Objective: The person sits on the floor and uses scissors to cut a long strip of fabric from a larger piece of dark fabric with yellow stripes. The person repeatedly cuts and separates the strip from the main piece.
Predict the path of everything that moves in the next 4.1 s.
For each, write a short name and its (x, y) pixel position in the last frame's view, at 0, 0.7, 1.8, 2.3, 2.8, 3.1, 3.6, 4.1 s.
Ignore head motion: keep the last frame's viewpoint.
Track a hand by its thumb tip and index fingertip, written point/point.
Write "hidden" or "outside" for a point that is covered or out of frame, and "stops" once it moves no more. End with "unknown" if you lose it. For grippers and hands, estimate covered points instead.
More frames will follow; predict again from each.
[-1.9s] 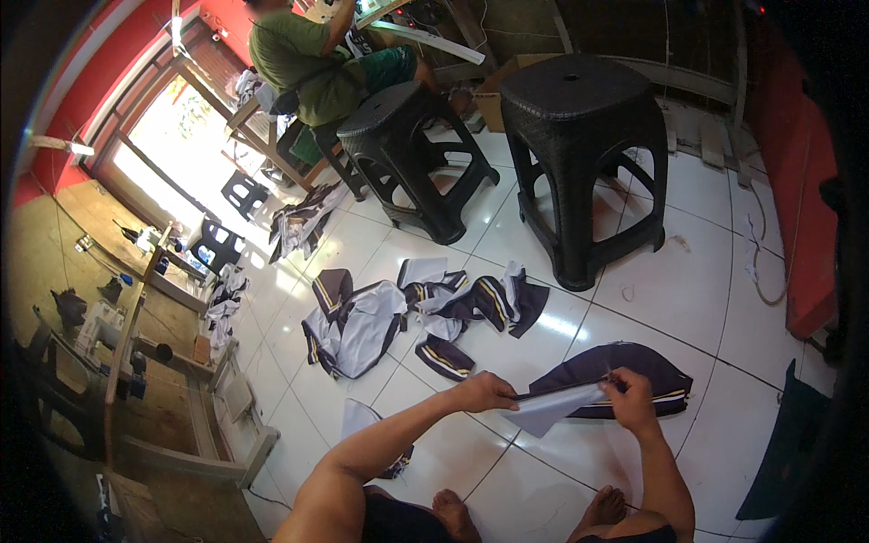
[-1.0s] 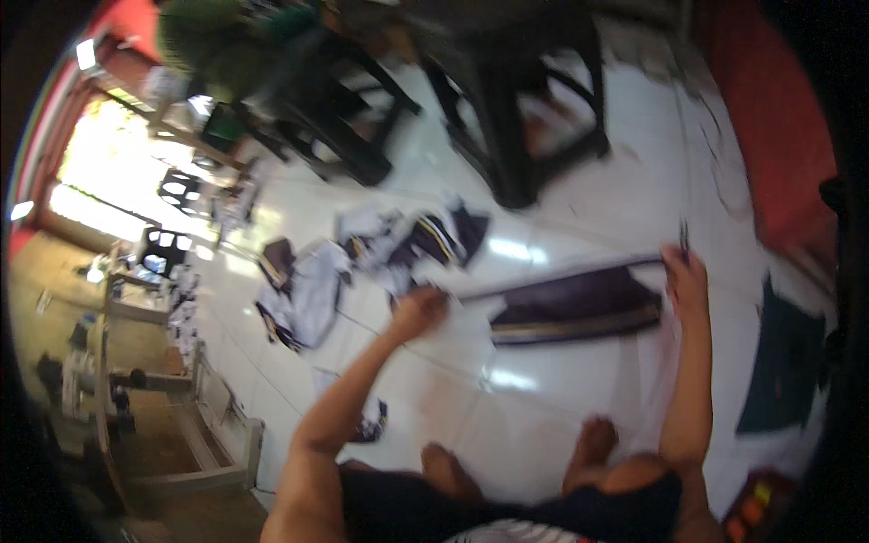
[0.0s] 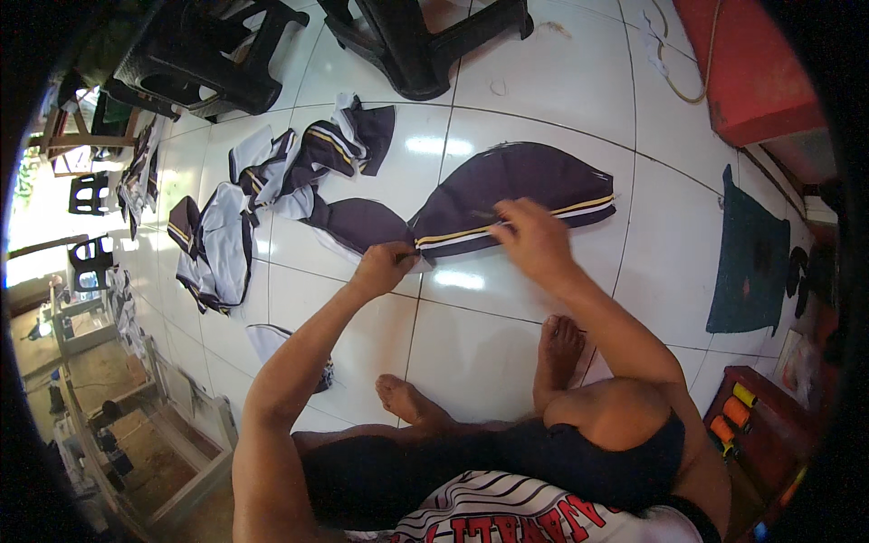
red and blue thread snips: (489, 217) (441, 252) (616, 186) (480, 237) (437, 256) (434, 252) (436, 244) (465, 232)
dark striped fabric panel: (364, 227) (357, 227) (509, 198) (515, 194) stops
dark striped fabric panel: hidden hidden (336, 236) (348, 235) (335, 239) (326, 245) (295, 259) (378, 335)
left hand: (414, 260)/(413, 255) (419, 264)/(412, 259) (399, 262)/(397, 256) (415, 262)/(411, 258) (421, 261)/(421, 256) (423, 259)/(419, 253) (431, 267)/(417, 258) (423, 268)/(413, 257)
right hand: (498, 227)/(507, 211) (434, 266)/(441, 254) (608, 192)/(612, 190) (489, 244)/(494, 223) (449, 266)/(446, 248) (445, 267)/(452, 256) (431, 267)/(435, 259) (455, 247)/(458, 239)

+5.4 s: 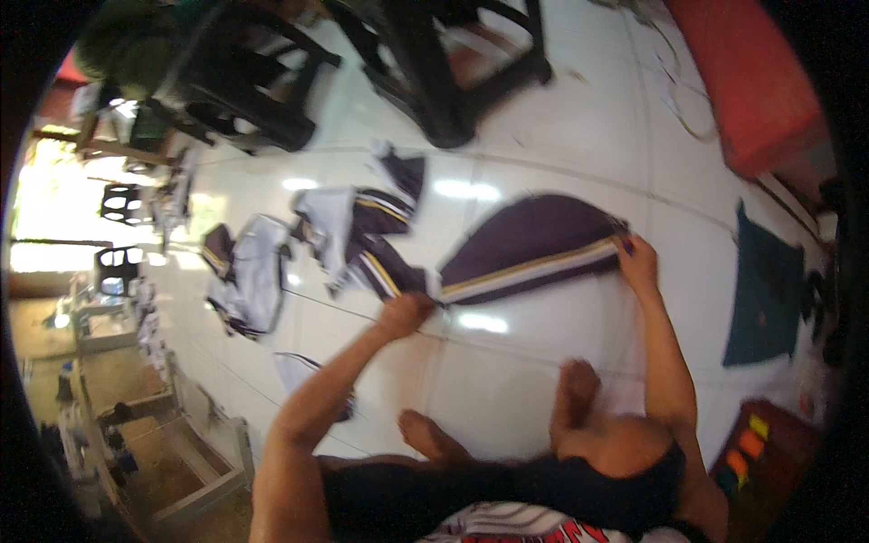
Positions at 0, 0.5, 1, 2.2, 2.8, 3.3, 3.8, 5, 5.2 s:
red and blue thread snips: (623, 239) (619, 247) (468, 308) (604, 203) (660, 176) (627, 247) (473, 311) (573, 219) (591, 186)
dark striped fabric panel: (387, 271) (378, 278) (388, 280) (437, 333) (509, 224) (536, 251) (522, 253) stops
dark striped fabric panel: hidden hidden hidden hidden (404, 313) (420, 317) (422, 321) (454, 297) (446, 282)
left hand: (432, 311)/(430, 307) (445, 312)/(442, 307) (441, 308)/(440, 304) (385, 321)/(362, 323) (364, 283)/(369, 273) (437, 317)/(438, 311) (434, 318)/(433, 313) (389, 339)/(382, 339) (360, 329)/(364, 327)
right hand: (618, 240)/(622, 240) (613, 255)/(623, 246) (481, 319)/(481, 297) (582, 207)/(586, 208) (641, 186)/(640, 191) (620, 249)/(627, 246) (486, 321)/(492, 305) (546, 233)/(552, 226) (576, 199)/(581, 201)

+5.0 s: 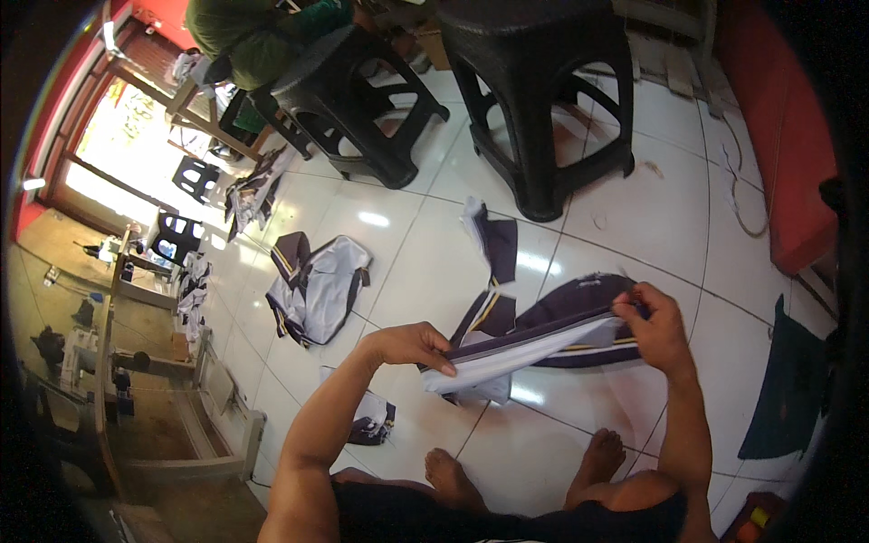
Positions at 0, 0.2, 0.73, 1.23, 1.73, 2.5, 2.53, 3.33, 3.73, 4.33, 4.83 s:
red and blue thread snips: (635, 299) (654, 272) (710, 238) (673, 328) (645, 322) (521, 363) (521, 363) (708, 252) (713, 292) (625, 328) (518, 363)
dark striped fabric panel: (530, 348) (527, 332) (582, 297) (591, 322) (589, 321) (589, 321) (589, 321) (589, 321) (589, 321) hidden hidden
dark striped fabric panel: hidden hidden (437, 366) (447, 340) (453, 344) (449, 348) (449, 346) (559, 337) (596, 308) (594, 322) (594, 322)
left hand: (454, 376)/(447, 375) (435, 360)/(436, 359) (429, 323)/(427, 323) (488, 361)/(486, 354) (497, 372)/(494, 366) (505, 369)/(501, 366) (504, 369)/(500, 366) (455, 366)/(438, 365) (470, 347)/(469, 340) (499, 372)/(493, 369) (504, 373)/(500, 368)
right hand: (612, 307)/(617, 303) (641, 282)/(644, 284) (695, 237)/(694, 240) (665, 330)/(674, 328) (633, 335)/(649, 328) (527, 377)/(534, 371) (528, 376)/(535, 370) (688, 261)/(683, 263) (699, 302)/(698, 300) (618, 342)/(632, 326) (528, 380)/(533, 371)

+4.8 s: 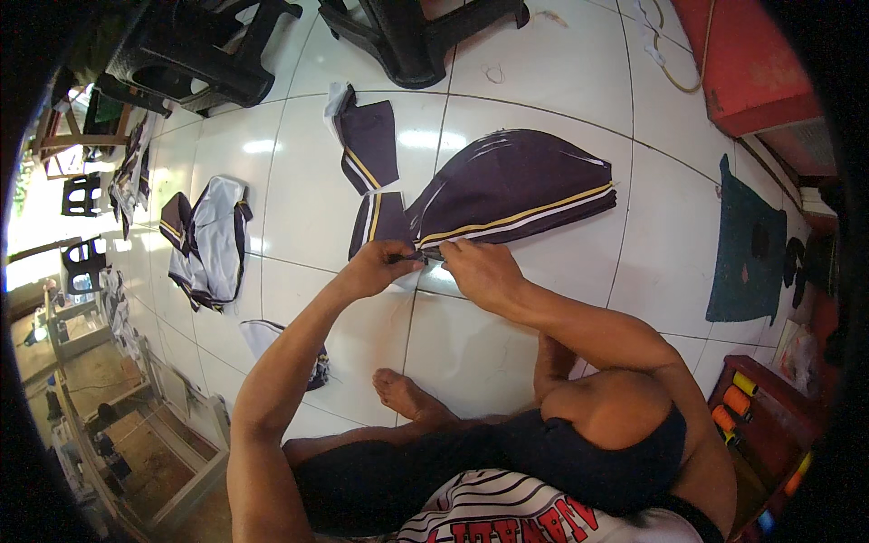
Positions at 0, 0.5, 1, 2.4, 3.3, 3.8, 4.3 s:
red and blue thread snips: (430, 252) (447, 244) (577, 153) (454, 247) (594, 157) (656, 118) (626, 200)
dark striped fabric panel: (380, 224) (377, 222) (446, 262) (514, 186) (514, 186) (514, 186) hidden
dark striped fabric panel: (365, 140) (365, 140) (365, 140) (400, 268) (454, 244) (511, 152) (515, 189)
left hand: (418, 268)/(413, 263) (422, 264)/(420, 262) (385, 286)/(371, 289) (411, 269)/(410, 268) (387, 277)/(381, 276) (380, 215)/(386, 203) (449, 258)/(451, 239)
right hand: (448, 269)/(451, 257) (441, 253)/(450, 242) (560, 156)/(559, 160) (474, 257)/(482, 241) (521, 165)/(523, 166) (632, 130)/(631, 134) (615, 204)/(625, 212)

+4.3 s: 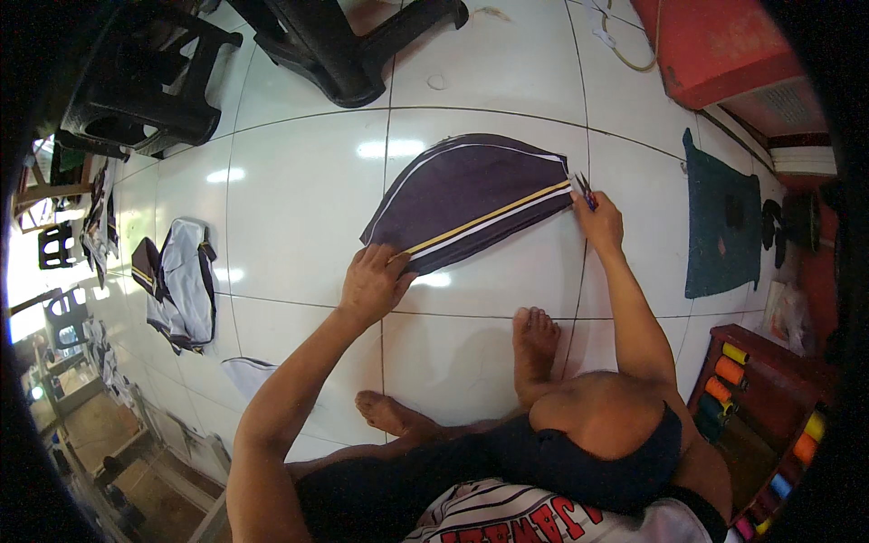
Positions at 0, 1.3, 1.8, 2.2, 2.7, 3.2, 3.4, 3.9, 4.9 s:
red and blue thread snips: (587, 191) (593, 220) stops
stack of dark striped fabric panels: (468, 204) (455, 188) (430, 293) (426, 277) (412, 280) (424, 277) (436, 272) (433, 273) (420, 281)
left hand: (409, 277)/(409, 258) (407, 237)/(413, 210) (356, 272)/(363, 254) (383, 285)/(376, 267) (349, 258)/(348, 253) (338, 253)/(340, 249) (340, 256)/(340, 250) (337, 260)/(338, 255) (376, 312)/(381, 303)
right hand: (575, 197)/(588, 203) (523, 200)/(504, 176) (507, 258)/(486, 246) (506, 249)/(505, 228) (496, 235)/(502, 224) (499, 223)/(503, 215) (517, 222)/(521, 212) (520, 227)/(521, 220) (529, 273)/(525, 263)

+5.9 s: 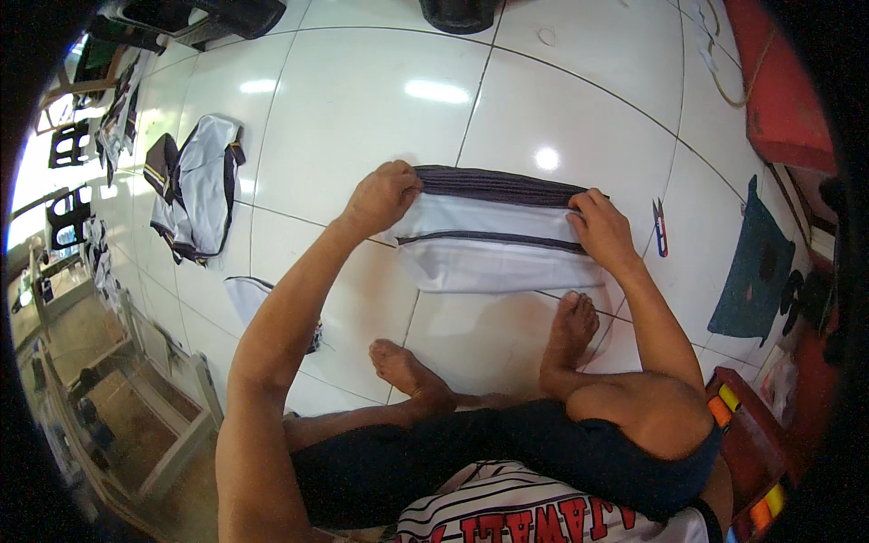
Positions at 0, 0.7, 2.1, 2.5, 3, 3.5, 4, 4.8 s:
left hand: (415, 189)/(417, 189) (411, 170)/(415, 167) (431, 206)/(436, 191) (433, 255)/(439, 243) (432, 257)/(440, 238) (421, 229)/(429, 210) (420, 218)/(425, 202) (426, 228)/(437, 209)
right hand: (573, 217)/(576, 206) (574, 220)/(577, 208) (563, 221)/(559, 205) (556, 250)/(556, 243) (570, 247)/(561, 226) (574, 231)/(568, 207) (575, 227)/(570, 205) (575, 236)/(568, 210)

